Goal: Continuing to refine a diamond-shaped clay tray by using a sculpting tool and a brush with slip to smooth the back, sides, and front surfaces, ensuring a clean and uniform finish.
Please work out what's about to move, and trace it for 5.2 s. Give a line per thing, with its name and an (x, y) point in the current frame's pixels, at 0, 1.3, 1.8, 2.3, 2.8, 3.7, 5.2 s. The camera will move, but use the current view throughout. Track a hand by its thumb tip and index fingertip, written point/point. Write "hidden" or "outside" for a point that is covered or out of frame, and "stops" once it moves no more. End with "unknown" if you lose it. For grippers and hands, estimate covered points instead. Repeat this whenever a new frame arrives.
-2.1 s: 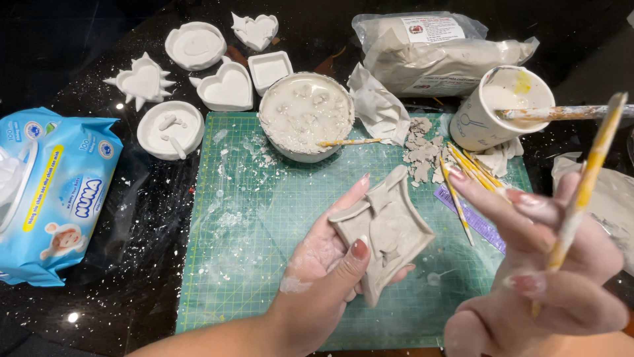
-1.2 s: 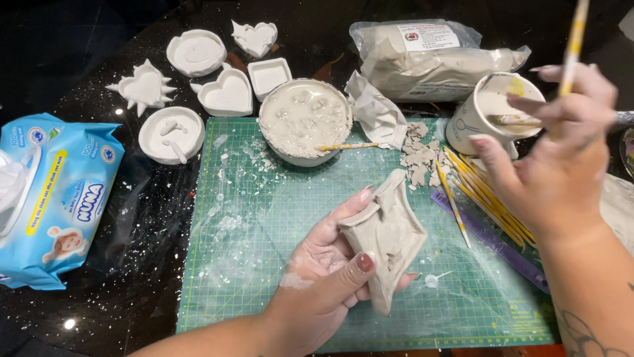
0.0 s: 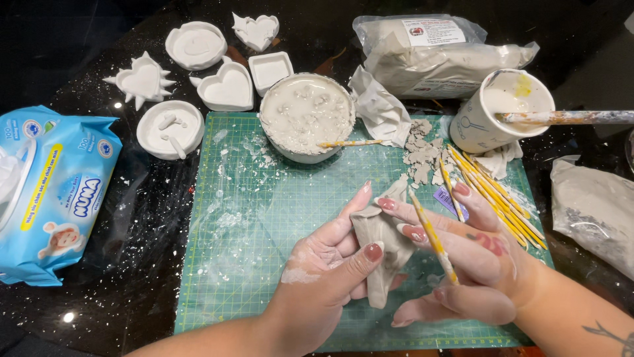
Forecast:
diamond-shaped gray clay tray: (384, 240) (381, 236) (385, 243) (396, 239) (403, 260) (394, 271) (405, 296)
yellow clay-smeared sculpting tool: (434, 240) (430, 214) (455, 201) (610, 169) (521, 120) (432, 170) (442, 205)
left hand: (378, 250)/(367, 189) (374, 244)/(363, 184) (370, 239)/(365, 185) (365, 234)/(379, 204) (401, 270)/(395, 234) (398, 282)/(402, 257) (418, 299)/(416, 284)
right hand: (392, 318)/(442, 288) (389, 304)/(448, 286) (400, 301)/(456, 273) (542, 281)/(586, 249) (565, 188)/(554, 164) (517, 241)/(477, 205) (503, 328)/(490, 246)

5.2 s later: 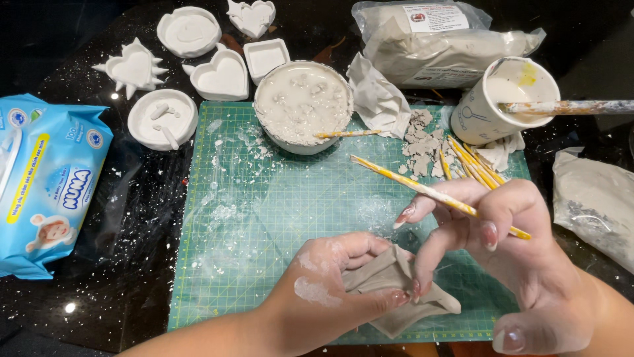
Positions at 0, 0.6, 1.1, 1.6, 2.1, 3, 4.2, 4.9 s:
diamond-shaped gray clay tray: (400, 291) (409, 282) (405, 277) (403, 269) (381, 246) (397, 286) (405, 294) (406, 296)
yellow clay-smeared sculpting tool: (440, 197) (461, 153) (449, 155) (452, 147) (555, 138) (481, 196) (457, 220) (458, 216)
left hand: (414, 294)/(412, 278) (404, 287)/(405, 253) (404, 283)/(402, 248) (399, 273)/(398, 241) (381, 242)/(375, 221) (392, 274)/(409, 254) (400, 296)/(405, 270) (400, 299)/(405, 271)
right hand: (500, 326)/(489, 240) (588, 254)/(517, 191) (569, 239)/(507, 193) (570, 202)/(507, 179) (601, 209)/(575, 209) (492, 176)/(506, 163) (462, 197)/(477, 183) (465, 193)/(478, 180)

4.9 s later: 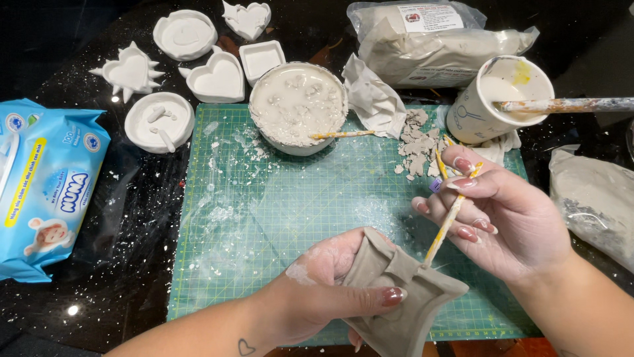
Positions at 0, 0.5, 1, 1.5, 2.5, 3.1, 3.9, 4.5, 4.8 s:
diamond-shaped gray clay tray: (401, 295) (402, 295) (400, 293) (389, 276) (353, 235) stops
yellow clay-smeared sculpting tool: (453, 214) (457, 220) (489, 216) (541, 188) (410, 248) (479, 271) (399, 229) (401, 229) (421, 232)
left hand: (395, 297)/(401, 270) (396, 297)/(404, 270) (393, 294)/(402, 268) (390, 274)/(390, 247) (363, 237)/(343, 226) (357, 230)/(340, 219) stops
right hand: (459, 192)/(473, 178) (463, 197)/(477, 181) (505, 200)/(522, 181) (597, 187)/(587, 149) (373, 319)/(387, 302) (409, 331)/(409, 310) (331, 353)/(378, 278) (334, 354)/(379, 281) (343, 351)/(389, 282)

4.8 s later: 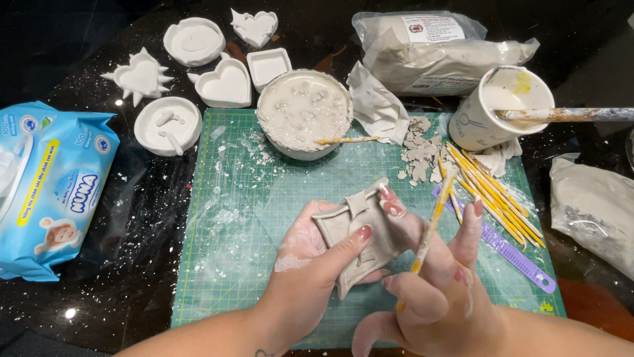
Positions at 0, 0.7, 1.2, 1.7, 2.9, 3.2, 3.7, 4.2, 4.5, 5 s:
diamond-shaped gray clay tray: (360, 235) (363, 235) (363, 236) (377, 242) (402, 270) (392, 257) (394, 260) (388, 250) (379, 246) (379, 246)
yellow clay-smeared sculpting tool: (428, 236) (438, 233) (469, 221) (618, 163) (538, 128) (536, 120) (516, 136) (521, 194) (477, 207) (457, 210)
left hand: (364, 233)/(348, 223) (365, 233)/(348, 226) (366, 233)/(351, 225) (379, 243)/(372, 226) (392, 287)/(415, 271) (402, 291)/(410, 281) (382, 280)/(406, 265) (359, 278)/(397, 255) (352, 267)/(386, 246) (350, 264)/(383, 246)
right hand: (351, 353)/(397, 285) (349, 348)/(401, 281) (368, 349)/(426, 274) (566, 204)/(576, 197) (566, 158)/(557, 158) outside/(571, 169) (563, 166)/(535, 164) (557, 176)/(554, 184) (490, 197)/(507, 183) (468, 198)/(490, 188)

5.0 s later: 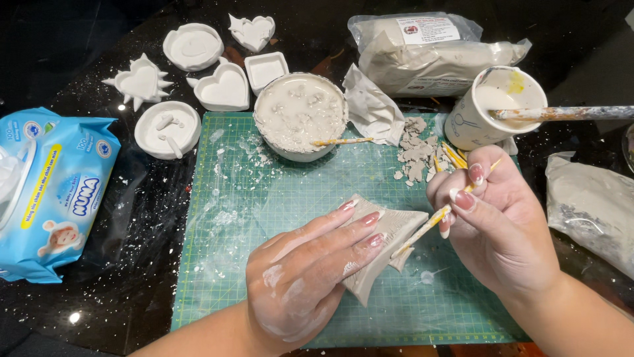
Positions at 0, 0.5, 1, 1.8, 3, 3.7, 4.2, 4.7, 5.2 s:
yellow clay-smeared sculpting tool: (447, 208) (465, 208) (476, 203) (563, 115) (548, 95) (461, 209) (462, 198) (451, 207) (467, 193)
left hand: (340, 262)/(373, 245) (345, 261)/(373, 245) (346, 263)/(374, 246) (366, 273)/(384, 261) (350, 279)/(386, 259) (341, 254)/(370, 245) (335, 260)/(376, 246) (338, 264)/(375, 248) (339, 265)/(373, 249)
right hand: (457, 197)/(479, 186) (473, 198)/(504, 192) (484, 194)/(517, 184) (612, 117)/(587, 126) (544, 94)/(553, 92) (474, 196)/(500, 188) (472, 187)/(496, 178) (463, 194)/(488, 183) (478, 181)/(502, 175)

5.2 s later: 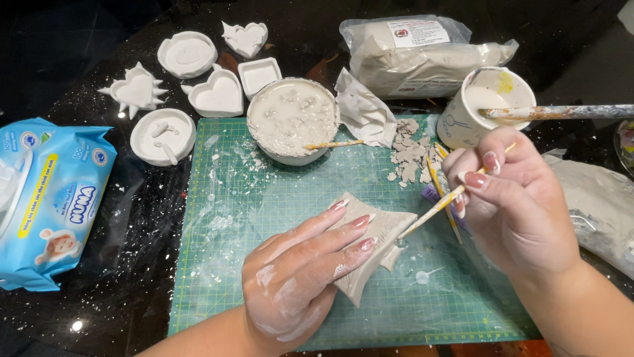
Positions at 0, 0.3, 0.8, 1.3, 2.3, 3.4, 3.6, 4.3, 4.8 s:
diamond-shaped gray clay tray: (360, 244) (360, 244) (359, 243) (360, 242) (360, 243) (360, 242) (361, 244) (374, 204) (383, 230)
yellow clay-smeared sculpting tool: (456, 192) (451, 197) (455, 194) (441, 206) (450, 202) (453, 199) (439, 203) (488, 179) (484, 191)
left hand: (331, 265)/(364, 249) (333, 267)/(365, 249) (329, 263)/(364, 248) (330, 263)/(363, 248) (332, 262)/(364, 250) (331, 259)/(364, 247) (328, 260)/(365, 247) (351, 211)/(373, 204) (357, 240)/(383, 232)
right hand: (466, 180)/(490, 174) (460, 186)/(486, 176) (465, 183)/(491, 176) (452, 191)/(481, 183) (461, 187)/(490, 182) (462, 183)/(487, 177) (450, 188)/(476, 181) (510, 161)/(530, 161) (500, 176)/(525, 173)

